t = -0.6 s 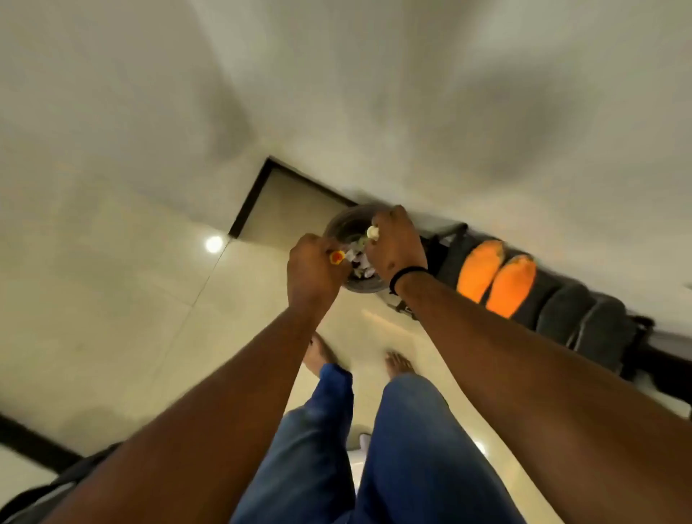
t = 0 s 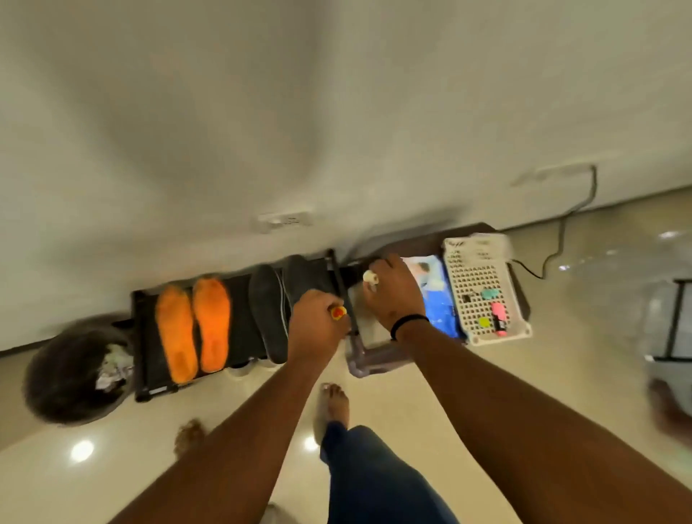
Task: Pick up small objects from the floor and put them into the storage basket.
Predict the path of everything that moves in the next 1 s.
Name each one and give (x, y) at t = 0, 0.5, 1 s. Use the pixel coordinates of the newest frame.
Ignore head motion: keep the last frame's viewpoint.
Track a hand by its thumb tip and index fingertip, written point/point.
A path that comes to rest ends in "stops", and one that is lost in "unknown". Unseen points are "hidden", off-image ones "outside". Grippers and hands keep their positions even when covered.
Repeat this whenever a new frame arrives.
small orange cap-like object: (338, 312) (462, 282) (462, 281)
small cream-white object: (371, 279) (489, 320) (469, 311)
left hand: (343, 319)/(339, 316) (469, 285)/(466, 279) (460, 275)/(458, 274)
right hand: (368, 282)/(374, 274) (491, 321)/(490, 316) (472, 315)/(474, 308)

